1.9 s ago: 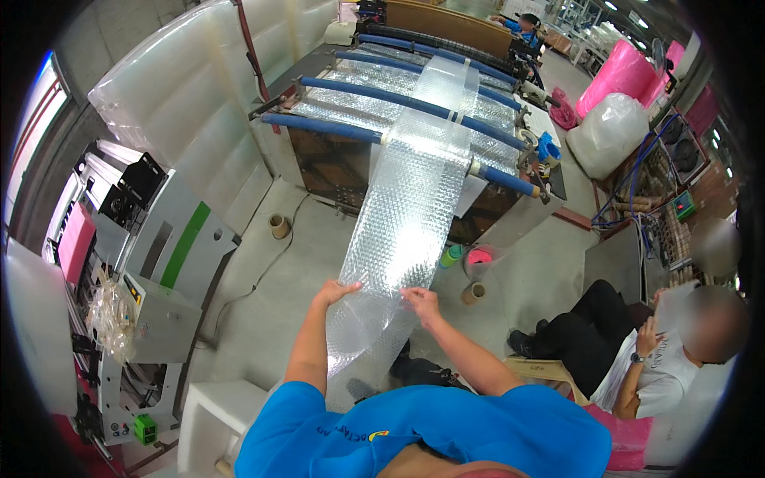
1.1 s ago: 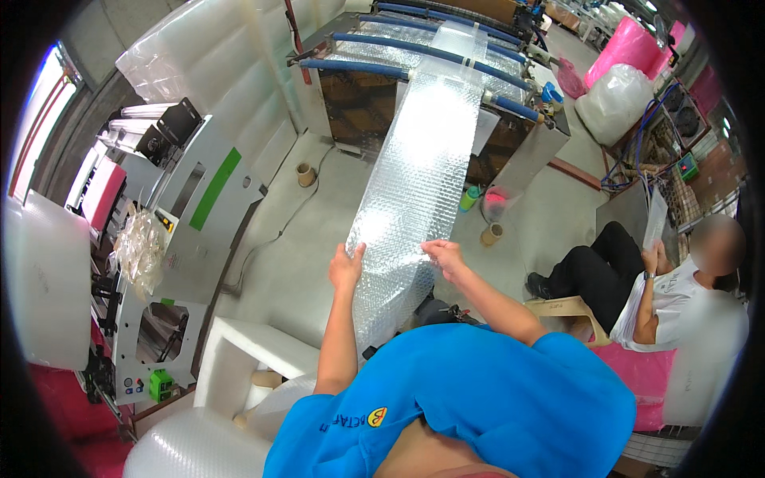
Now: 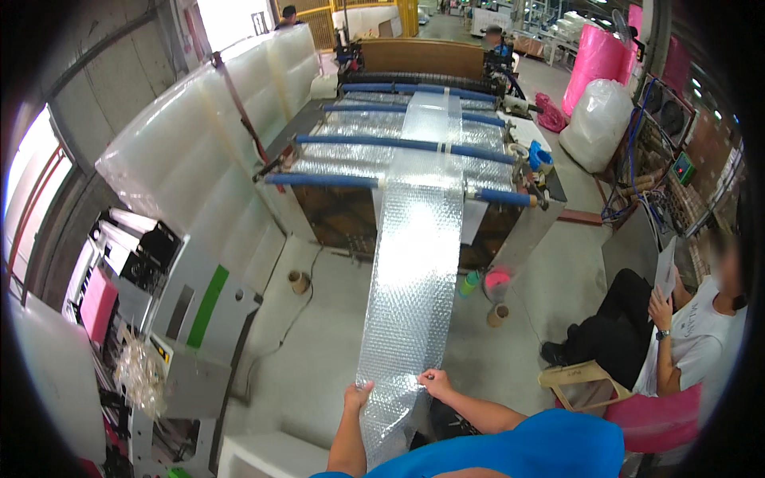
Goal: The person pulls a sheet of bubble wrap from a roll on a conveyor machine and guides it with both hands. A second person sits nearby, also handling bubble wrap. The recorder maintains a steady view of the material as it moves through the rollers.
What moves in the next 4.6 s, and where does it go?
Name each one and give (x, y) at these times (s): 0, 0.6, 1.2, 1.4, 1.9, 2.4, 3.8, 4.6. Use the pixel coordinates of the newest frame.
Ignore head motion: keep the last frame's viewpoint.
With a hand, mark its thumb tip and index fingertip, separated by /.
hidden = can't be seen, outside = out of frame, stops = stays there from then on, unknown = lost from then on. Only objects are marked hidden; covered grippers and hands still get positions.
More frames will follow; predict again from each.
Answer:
long clear bubble wrap sheet: (414, 275) (414, 243) (410, 251) (415, 258) (409, 271) (404, 293) (401, 223) (408, 260)
left hand: (373, 384)/(362, 384) (381, 309)/(371, 312) (376, 342)/(362, 340) (374, 350)/(358, 343) (358, 354)/(342, 350) (357, 361)/(345, 357) (370, 276)/(360, 280) (366, 333)/(359, 334)
right hand: (418, 378)/(421, 379) (425, 301)/(427, 302) (413, 351)/(414, 349) (414, 362)/(415, 360) (408, 359)/(411, 357) (411, 368)/(411, 368) (404, 297)/(404, 296) (423, 302)/(426, 303)

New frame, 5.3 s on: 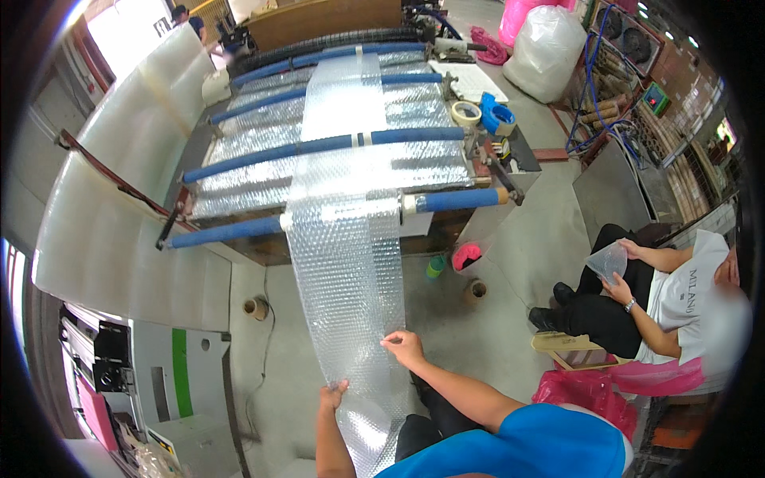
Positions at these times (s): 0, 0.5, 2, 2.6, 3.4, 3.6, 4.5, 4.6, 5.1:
long clear bubble wrap sheet: (349, 263) (351, 257) (349, 350) (364, 342) (360, 275) (361, 271) (343, 280) (352, 300) (353, 350)
left hand: (347, 383)/(339, 385) (351, 385)/(343, 386) (325, 398)/(316, 390) (325, 401)/(324, 392) (348, 397)/(334, 397) (348, 385)/(340, 386) (328, 357)/(321, 350) (338, 364)/(324, 356) (338, 419)/(324, 412)
right hand: (384, 343)/(389, 340) (387, 341)/(392, 339) (390, 391)/(383, 381) (391, 403)/(392, 393) (390, 397)/(395, 397) (389, 383)/(394, 382) (376, 324)/(379, 313) (383, 346)/(384, 330) (391, 419)/(392, 415)

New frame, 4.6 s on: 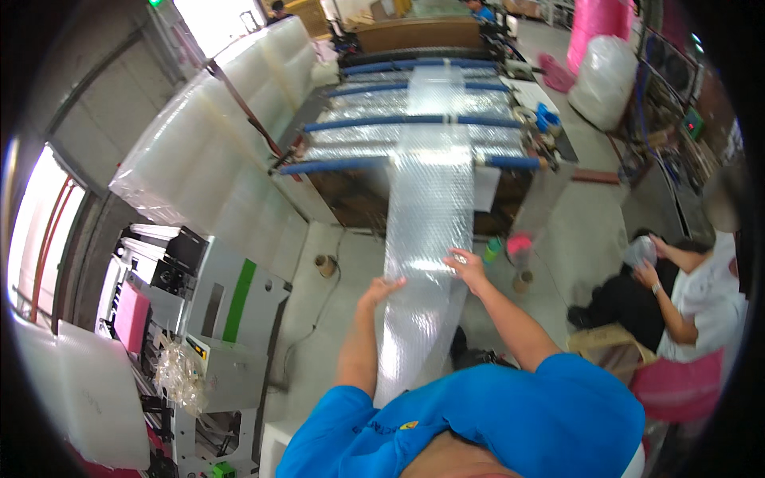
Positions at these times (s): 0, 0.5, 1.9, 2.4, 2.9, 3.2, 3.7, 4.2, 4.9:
long clear bubble wrap sheet: (428, 227) (423, 264) (433, 235) (431, 222) (427, 224) (423, 241) (418, 262) (420, 274) (424, 270)
left hand: (405, 283)/(391, 283) (391, 335)/(378, 332) (392, 345)/(383, 348) (399, 280)/(393, 289) (398, 297)/(385, 302) (393, 315)/(375, 315) (365, 327)/(365, 333) (380, 352)/(369, 352) (389, 346)/(382, 350)
right hand: (448, 261)/(449, 254) (441, 334)/(441, 336) (439, 351)/(446, 352) (447, 280)/(450, 281) (447, 267)/(446, 270) (439, 321)/(437, 324) (435, 338)/(432, 344) (425, 354)/(432, 355) (436, 346)/(445, 347)

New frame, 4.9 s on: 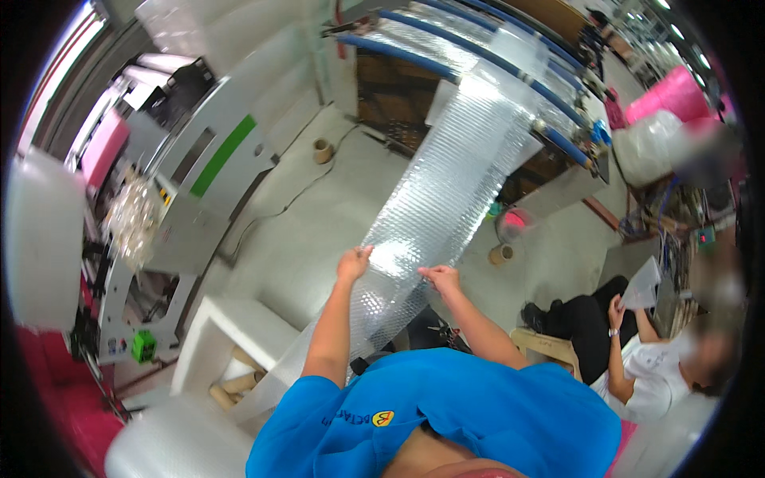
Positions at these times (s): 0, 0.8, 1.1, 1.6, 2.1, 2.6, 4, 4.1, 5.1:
long clear bubble wrap sheet: (440, 191) (463, 158) (455, 166) (446, 194) (449, 201) (451, 183) (454, 162) (459, 163) (451, 191)
left hand: (371, 251)/(360, 253) (410, 216)/(394, 214) (381, 261)/(363, 255) (362, 252)/(353, 255) (372, 265)/(362, 258) (366, 262)/(357, 259) (382, 267)/(367, 258) (383, 268)/(368, 259) (360, 250)/(357, 259)
right hand: (420, 271)/(427, 276) (464, 201)/(466, 205) (434, 250)/(434, 253) (442, 265)/(435, 264) (425, 275)/(426, 281) (420, 276)/(424, 283) (447, 232)/(448, 235) (441, 245)/(441, 247) (420, 280)/(419, 280)

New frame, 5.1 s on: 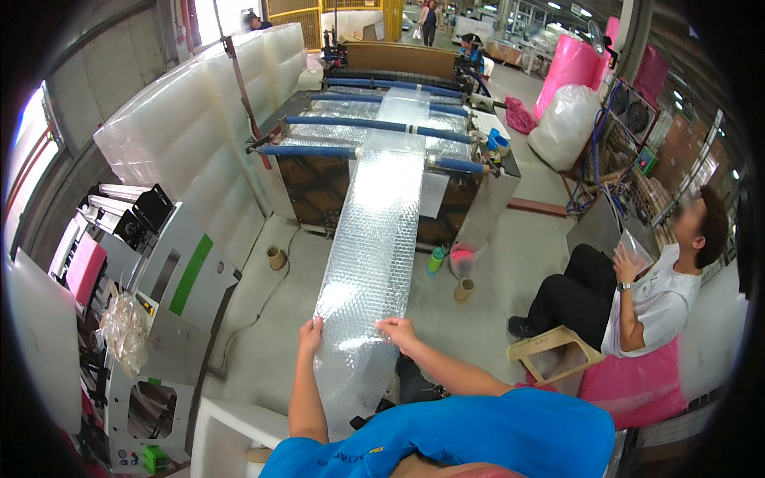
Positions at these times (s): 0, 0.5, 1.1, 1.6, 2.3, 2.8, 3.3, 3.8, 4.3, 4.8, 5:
long clear bubble wrap sheet: (375, 245) (380, 239) (384, 216) (382, 208) (379, 214) (373, 237) (374, 236) (379, 221) (382, 207) (374, 218) (370, 217)
left hand: (321, 318)/(321, 328) (330, 326)/(326, 333) (343, 290)/(338, 299) (348, 260)/(338, 269) (359, 279)/(341, 276) (347, 301)/(334, 302) (350, 309)/(339, 310) (342, 308)/(326, 310) (358, 251)/(347, 257) (348, 271)/(332, 274) (345, 270)/(330, 272)
right hand: (377, 325)/(378, 326) (380, 330)/(384, 333) (388, 292)/(391, 295) (392, 254)/(393, 256) (374, 308)/(372, 313) (341, 346)/(332, 345) (408, 300)/(413, 298) (396, 277)/(392, 272) (383, 237)/(384, 235) (396, 262)/(407, 258) (398, 243)/(406, 247)

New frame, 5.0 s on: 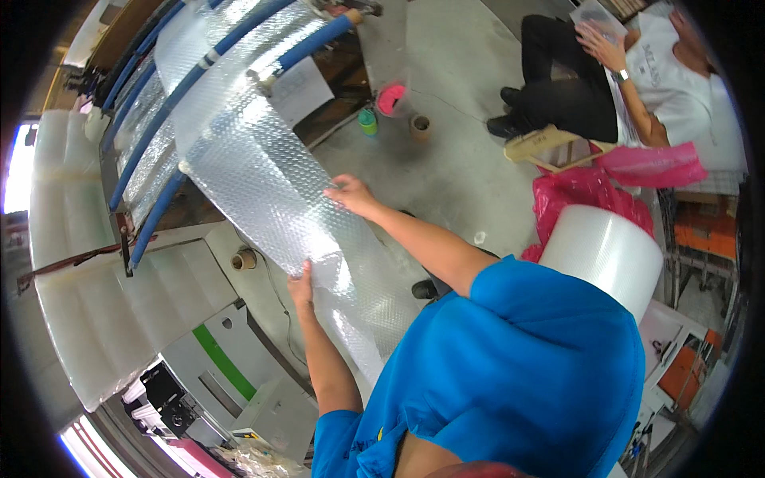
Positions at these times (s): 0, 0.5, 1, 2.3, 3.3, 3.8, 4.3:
long clear bubble wrap sheet: (273, 191) (281, 211) (301, 217) (266, 163) (302, 220) (314, 252) (305, 228)
left hand: (308, 263)/(297, 267) (318, 286)/(303, 290) (319, 289)/(307, 291) (265, 216)/(271, 222) (357, 321)/(344, 321) (348, 334)/(345, 335) (343, 321)/(343, 322)
right hand: (328, 195)/(339, 184) (540, 235)/(541, 233) (560, 230)/(559, 221) (301, 148)/(302, 145) (375, 260)/(373, 261) (382, 295)/(387, 292) (383, 288)/(391, 282)

